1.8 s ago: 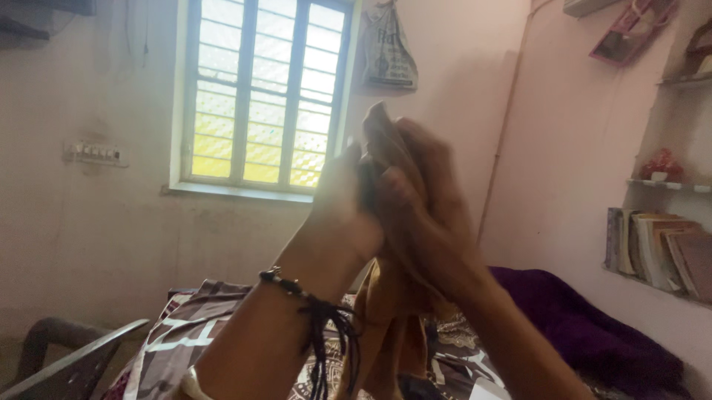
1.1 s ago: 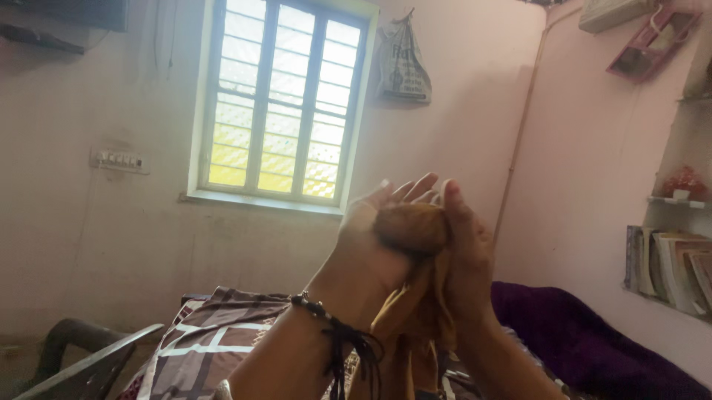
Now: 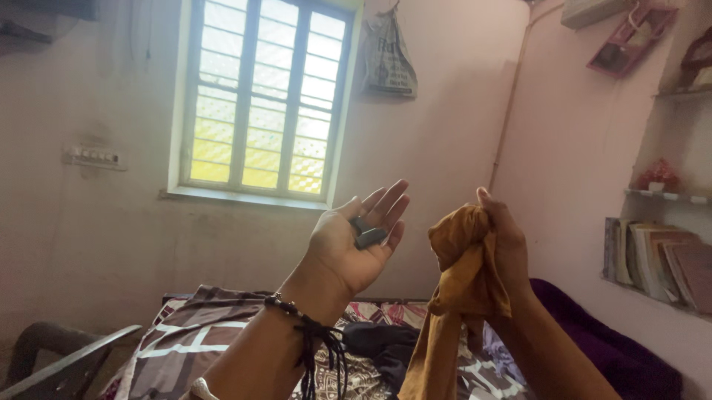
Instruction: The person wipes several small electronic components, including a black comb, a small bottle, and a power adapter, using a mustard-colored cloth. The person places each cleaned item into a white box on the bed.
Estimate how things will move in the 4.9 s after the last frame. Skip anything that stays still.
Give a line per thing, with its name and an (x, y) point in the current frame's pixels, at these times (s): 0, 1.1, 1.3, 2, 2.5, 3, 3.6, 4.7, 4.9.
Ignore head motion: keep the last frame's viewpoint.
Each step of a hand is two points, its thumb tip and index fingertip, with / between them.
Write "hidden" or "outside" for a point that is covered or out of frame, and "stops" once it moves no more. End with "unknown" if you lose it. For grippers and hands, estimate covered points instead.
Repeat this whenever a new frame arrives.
mustard-colored cloth: (458, 289) outside outside outside outside outside stops
small black comb attachment: (368, 233) (431, 365) outside outside outside outside outside hidden hidden
left hand: (355, 201)/(385, 187) (433, 337)/(443, 347) (452, 391)/(459, 396) outside outside outside outside outside outside
right hand: (483, 187)/(475, 242) (488, 328)/(482, 354) (498, 367)/(489, 393) outside outside outside outside stops

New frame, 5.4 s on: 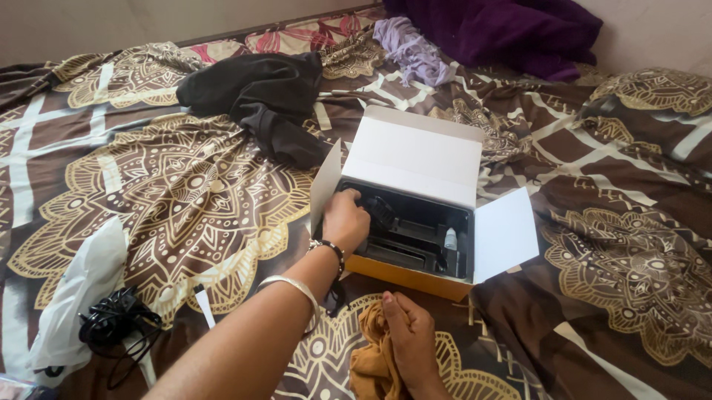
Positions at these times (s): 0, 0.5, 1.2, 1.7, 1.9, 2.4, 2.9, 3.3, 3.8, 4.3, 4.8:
mustard-colored cloth: (375, 356) (375, 357) (321, 340) (303, 350) (305, 348) (301, 351) (300, 353) (291, 310) hidden hidden hidden
small white brush with black bristles: (205, 307) (205, 307) hidden hidden hidden hidden (207, 281) (152, 191) hidden hidden hidden
left hand: (359, 208)/(358, 195) (358, 232)/(360, 211) (247, 273)/(256, 269) (222, 317)/(209, 291) (230, 313)/(216, 293) (202, 328)/(203, 294) (197, 295)/(194, 294) (251, 237)/(253, 238) unknown
right hand: (386, 296)/(389, 325) (386, 298)/(388, 323) (327, 272)/(324, 300) (305, 275)/(302, 305) (306, 277)/(299, 305) (305, 282)/(303, 311) (308, 279)/(302, 305) (299, 225)/(300, 230) unknown

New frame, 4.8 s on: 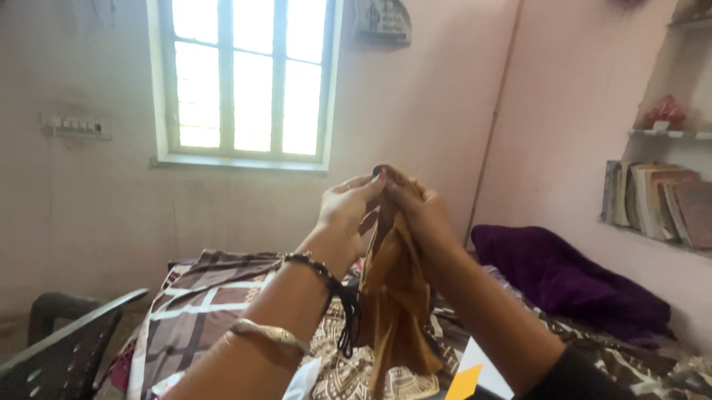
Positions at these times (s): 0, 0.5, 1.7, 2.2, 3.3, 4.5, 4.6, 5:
mustard-colored cloth: (395, 283) (395, 285) (380, 284) (389, 280) (401, 264) (407, 250) (401, 252) (396, 262)
small white brush with black bristles: (377, 174) hidden (353, 175) (358, 185) (381, 184) (366, 196) (369, 192) (367, 185)
left hand: (385, 177)/(385, 180) (370, 177)/(373, 178) (356, 179)/(353, 181) (359, 181)/(363, 182) (383, 185)/(382, 199) (367, 182)/(366, 185) (364, 184)/(362, 185) (359, 176)/(362, 184)
right hand: (393, 184)/(389, 185) (380, 193)/(376, 196) (366, 184)/(365, 199) (383, 183)/(380, 189) (422, 166)/(416, 182) (416, 156)/(406, 177) (406, 160)/(396, 183) (372, 182)/(379, 189)

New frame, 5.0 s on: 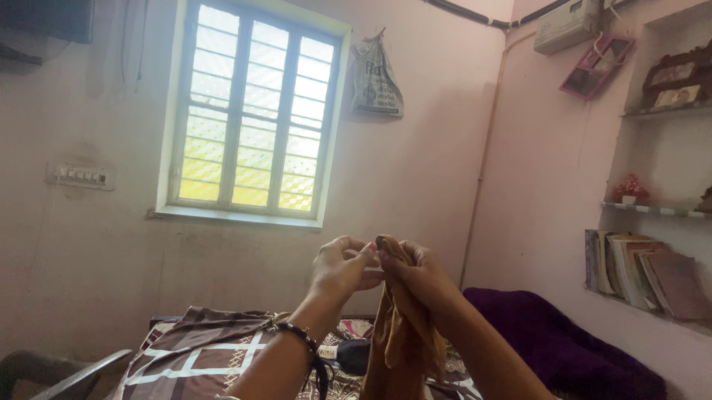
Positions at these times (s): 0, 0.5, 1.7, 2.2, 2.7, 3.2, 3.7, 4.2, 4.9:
mustard-colored cloth: (403, 328) (406, 330) (411, 343) (419, 346) (408, 349) (452, 357) (472, 372) outside outside
small white brush with black bristles: (377, 253) (386, 242) (371, 239) (324, 229) (384, 246) (392, 254) (418, 284) (445, 369) outside
left hand: (371, 247)/(372, 252) (382, 245)/(384, 251) (373, 236)/(372, 245) (304, 217)/(305, 218) (380, 245)/(375, 244) (374, 248)/(370, 249) (401, 280)/(399, 280) (443, 369)/(449, 369) outside
right hand: (383, 252)/(386, 256) (391, 247)/(385, 252) (376, 254)/(384, 261) (387, 269)/(393, 277) (394, 247)/(399, 247) (417, 269)/(421, 267) (448, 282)/(436, 296) outside outside

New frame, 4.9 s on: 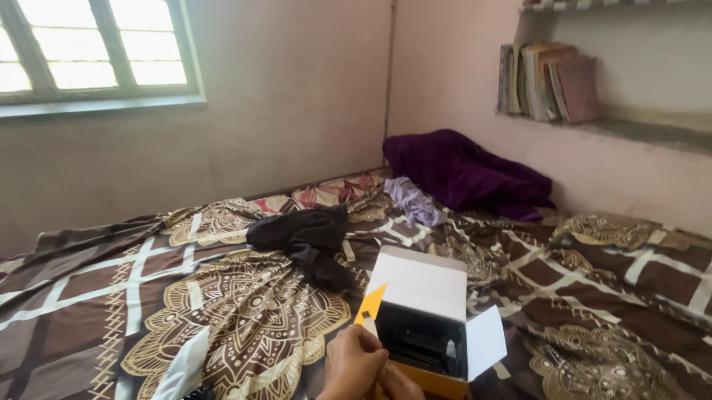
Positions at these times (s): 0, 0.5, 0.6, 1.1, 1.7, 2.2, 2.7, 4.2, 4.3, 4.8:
mustard-colored cloth: (383, 391) outside outside outside outside outside outside outside outside outside
small white brush with black bristles: (369, 324) (404, 360) (407, 359) (404, 339) (405, 356) hidden hidden (373, 314) stops
left hand: (384, 352)/(374, 350) (397, 365)/(394, 362) (399, 357)/(398, 354) (401, 344)/(394, 331) (393, 344)/(394, 330) (398, 361)/(396, 361) (398, 362)/(389, 369) (371, 342)/(367, 321) (373, 350)/(370, 322) outside/(294, 365)
right hand: (385, 370)/(376, 356) outside outside outside outside outside outside outside outside outside

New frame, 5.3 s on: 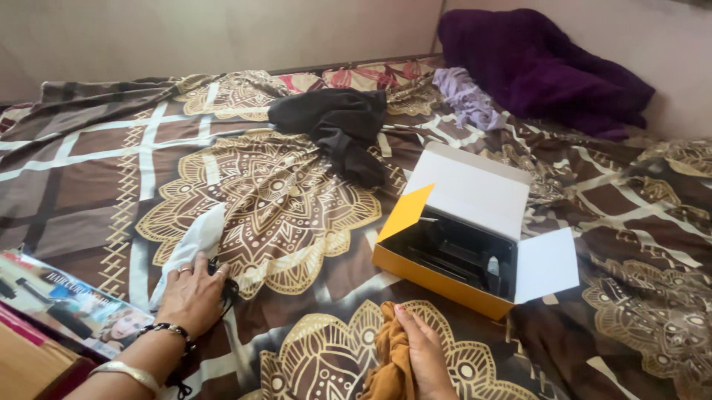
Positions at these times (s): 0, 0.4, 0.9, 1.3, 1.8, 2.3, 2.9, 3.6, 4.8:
mustard-colored cloth: (390, 358) (380, 351) (348, 291) (331, 140) (214, 57) (270, 86) (363, 33) (385, 15) outside
black power adapter with cord: (222, 288) (219, 311) (263, 222) (200, 10) outside outside outside outside outside
left hand: (213, 299)/(227, 264) (208, 316)/(226, 279) (258, 224)/(241, 190) outside outside outside outside outside/(28, 52) outside
right hand: (401, 307)/(384, 311) (386, 304)/(372, 306) (317, 227)/(313, 209) outside outside outside outside outside outside

